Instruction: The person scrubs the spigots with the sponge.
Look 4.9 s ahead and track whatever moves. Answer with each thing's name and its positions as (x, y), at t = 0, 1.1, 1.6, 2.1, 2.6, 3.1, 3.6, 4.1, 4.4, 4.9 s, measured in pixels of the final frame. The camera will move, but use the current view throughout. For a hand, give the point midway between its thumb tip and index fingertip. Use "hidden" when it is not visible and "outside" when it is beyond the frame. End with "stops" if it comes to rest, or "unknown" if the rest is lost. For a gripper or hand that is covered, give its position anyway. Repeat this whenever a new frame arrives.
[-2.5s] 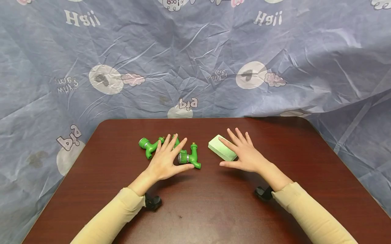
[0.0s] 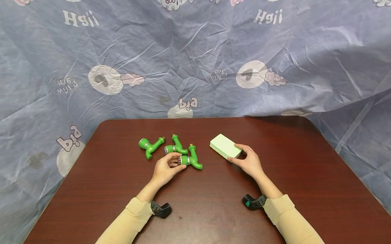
green plastic spigot: (192, 160) (192, 154) (191, 145) (193, 148) (189, 148) (191, 150) (196, 152) (202, 151) (199, 146) (194, 142)
pale green sponge: (225, 147) (211, 147) (208, 139) (211, 142) (209, 142) (207, 142) (209, 140) (214, 135) (222, 131) (218, 137)
left hand: (188, 161) (186, 154) (187, 144) (190, 147) (191, 148) (193, 149) (194, 150) (196, 152) (193, 149) (188, 146)
right hand: (236, 152) (226, 152) (223, 143) (225, 146) (222, 148) (220, 147) (222, 145) (226, 142) (233, 137) (230, 140)

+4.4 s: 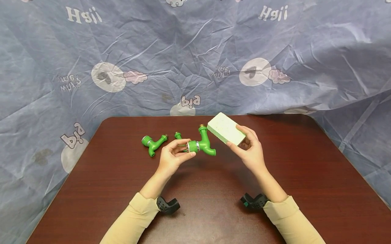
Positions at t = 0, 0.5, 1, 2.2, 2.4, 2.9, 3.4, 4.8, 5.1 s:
pale green sponge: (226, 129) (222, 136) (224, 136) (223, 137) (221, 137) (222, 134) (219, 134) (217, 137) (223, 133)
left hand: (197, 147) (192, 144) (194, 145) (198, 151) (199, 152) (200, 153) (204, 156) (200, 151) (198, 149)
right hand: (237, 135) (234, 139) (235, 138) (234, 138) (233, 139) (235, 138) (231, 140) (230, 142) (235, 137)

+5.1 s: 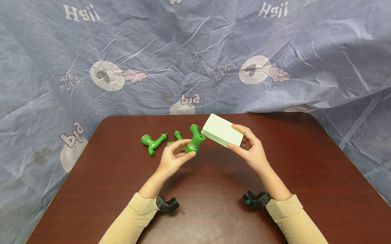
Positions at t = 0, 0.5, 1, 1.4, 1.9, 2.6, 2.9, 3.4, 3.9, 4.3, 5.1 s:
green plastic spigot: (195, 141) (191, 139) (193, 142) (192, 144) (194, 139) (188, 148) (185, 147) (187, 138) (188, 134) (188, 134) (191, 135)
pale green sponge: (222, 131) (223, 133) (220, 136) (217, 136) (220, 131) (205, 142) (205, 142) (209, 139) (211, 138) (211, 138) (216, 135)
left hand: (197, 148) (193, 144) (192, 142) (195, 146) (193, 144) (195, 147) (192, 144) (187, 140) (185, 139) (184, 137) (188, 141)
right hand: (235, 136) (236, 136) (233, 139) (229, 141) (230, 138) (216, 148) (217, 148) (220, 146) (220, 145) (222, 144) (227, 140)

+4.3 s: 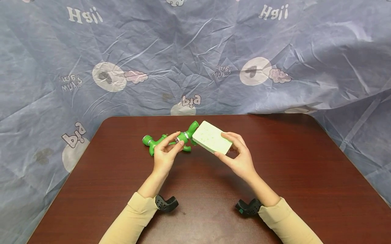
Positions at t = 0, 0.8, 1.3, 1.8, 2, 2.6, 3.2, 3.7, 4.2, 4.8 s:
green plastic spigot: (189, 134) (192, 136) (192, 137) (187, 132) (188, 133) (189, 138) (185, 131) (183, 129) (181, 128) (185, 129)
pale green sponge: (212, 139) (216, 135) (214, 137) (218, 136) (215, 136) (210, 139) (214, 138) (216, 135) (221, 132) (221, 133)
right hand: (223, 144) (228, 140) (225, 142) (229, 141) (228, 141) (222, 146) (225, 144) (229, 141) (232, 138) (231, 138)

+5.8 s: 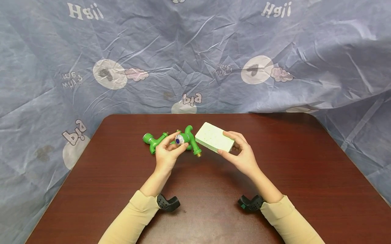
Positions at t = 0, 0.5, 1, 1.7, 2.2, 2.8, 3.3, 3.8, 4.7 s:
green plastic spigot: (188, 138) (191, 142) (191, 147) (193, 147) (189, 147) (189, 150) (189, 149) stops
left hand: (188, 139) (190, 141) (193, 141) (194, 143) (195, 143) (197, 146) (196, 146) (195, 145) (192, 143)

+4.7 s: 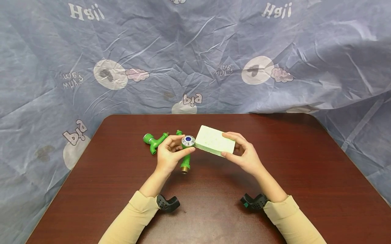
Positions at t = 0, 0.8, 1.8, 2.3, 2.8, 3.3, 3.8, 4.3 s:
pale green sponge: (214, 142) (213, 142) (212, 146) (214, 149) (209, 155) (210, 152) (217, 142) (215, 142)
left hand: (193, 143) (195, 144) (195, 150) (195, 152) (195, 151) (194, 148) (193, 147) (189, 141)
right hand: (227, 144) (226, 145) (224, 149) (226, 152) (221, 157) (222, 154) (228, 146) (226, 146)

